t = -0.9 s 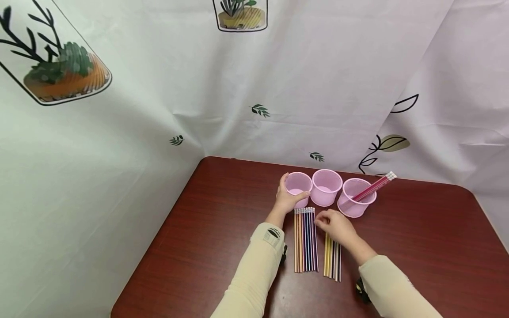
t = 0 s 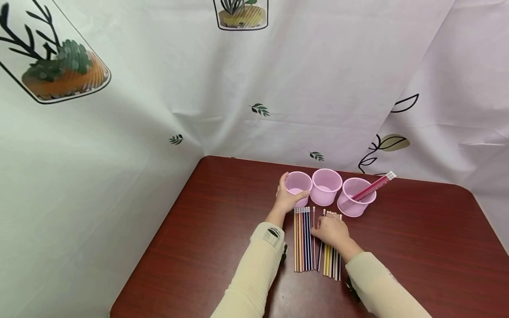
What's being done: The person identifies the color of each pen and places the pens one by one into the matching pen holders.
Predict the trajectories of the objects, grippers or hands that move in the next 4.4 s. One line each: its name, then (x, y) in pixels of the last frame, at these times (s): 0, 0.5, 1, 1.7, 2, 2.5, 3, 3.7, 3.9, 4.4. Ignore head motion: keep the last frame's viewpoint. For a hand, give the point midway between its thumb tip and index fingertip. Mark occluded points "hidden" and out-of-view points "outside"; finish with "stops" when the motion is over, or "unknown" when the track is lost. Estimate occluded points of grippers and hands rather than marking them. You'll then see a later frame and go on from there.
red pencil: (314, 238) (316, 238) (317, 239) (321, 232) (324, 228) (333, 214) (341, 196) (371, 172) (378, 172) (383, 183)
right hand: (315, 233) (316, 234) (314, 234) (319, 226) (323, 225) (331, 210) (340, 189) (377, 165) (386, 166) (391, 179)

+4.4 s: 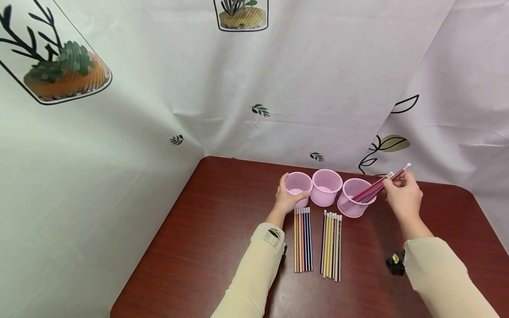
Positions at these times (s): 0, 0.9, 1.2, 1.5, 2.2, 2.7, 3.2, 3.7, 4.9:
red pencil: (303, 240) (303, 240) (303, 240) (303, 240) (303, 240) (303, 240) (304, 240) (308, 241) (312, 235)
right hand: (391, 180) (382, 188) (381, 189) (380, 191) (370, 199) (304, 232) (302, 237) (308, 238) (310, 232)

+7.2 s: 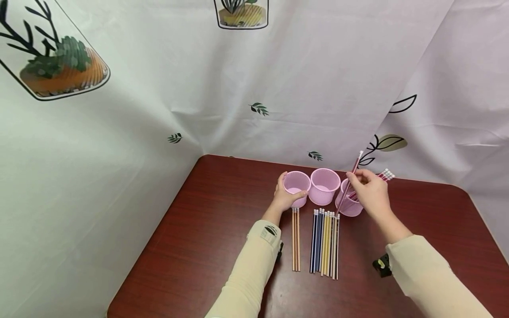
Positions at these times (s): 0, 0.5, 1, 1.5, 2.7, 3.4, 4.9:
red pencil: (349, 184) (373, 169) (378, 180) (378, 189) (374, 187) (374, 187) hidden
yellow pencil: (298, 239) (298, 239) (298, 239) (298, 239) (298, 239) (298, 239) (311, 246)
right hand: (349, 175) (375, 161) (386, 174) (384, 185) (343, 196) (297, 234) (304, 241)

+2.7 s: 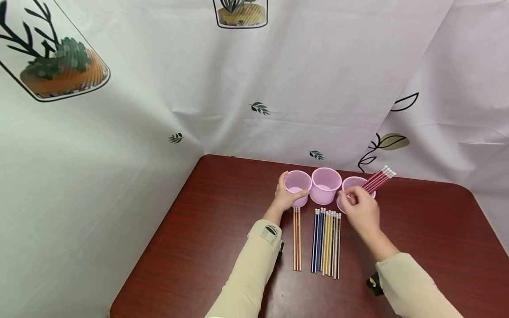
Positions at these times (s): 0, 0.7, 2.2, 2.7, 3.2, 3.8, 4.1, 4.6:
red pencil: (297, 239) (297, 239) (306, 241) (308, 236) (314, 229) (322, 219) (327, 212) (337, 206)
yellow pencil: (300, 239) (300, 239) (312, 246) stops
right hand: (344, 195) (298, 234) (305, 240) (307, 235) (314, 226) (320, 217) (325, 209) (335, 198)

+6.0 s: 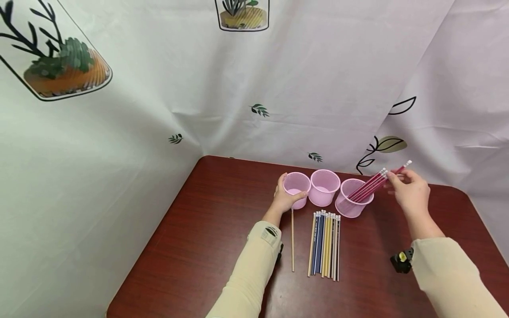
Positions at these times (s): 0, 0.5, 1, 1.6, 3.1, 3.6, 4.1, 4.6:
red pencil: (384, 181) (378, 190) (373, 188) (373, 188) hidden hidden hidden hidden
right hand: (390, 174) (383, 188) (378, 190) (381, 207) (333, 238) stops

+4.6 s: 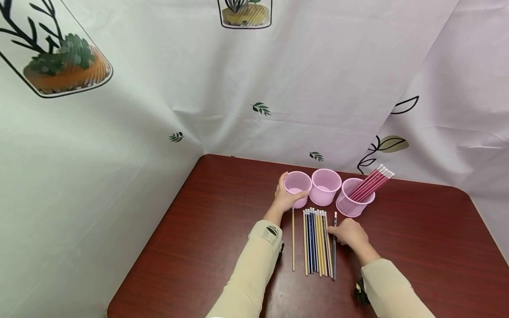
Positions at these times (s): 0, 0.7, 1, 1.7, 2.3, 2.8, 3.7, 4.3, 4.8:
dark blue pencil: (335, 246) (341, 240) (341, 235) (347, 192) (355, 159) (344, 172) (338, 185) (338, 177) (338, 177)
right hand: (332, 238) (337, 226) (337, 219) (349, 174) (365, 149) (353, 166) (351, 178) (334, 201) (325, 233)

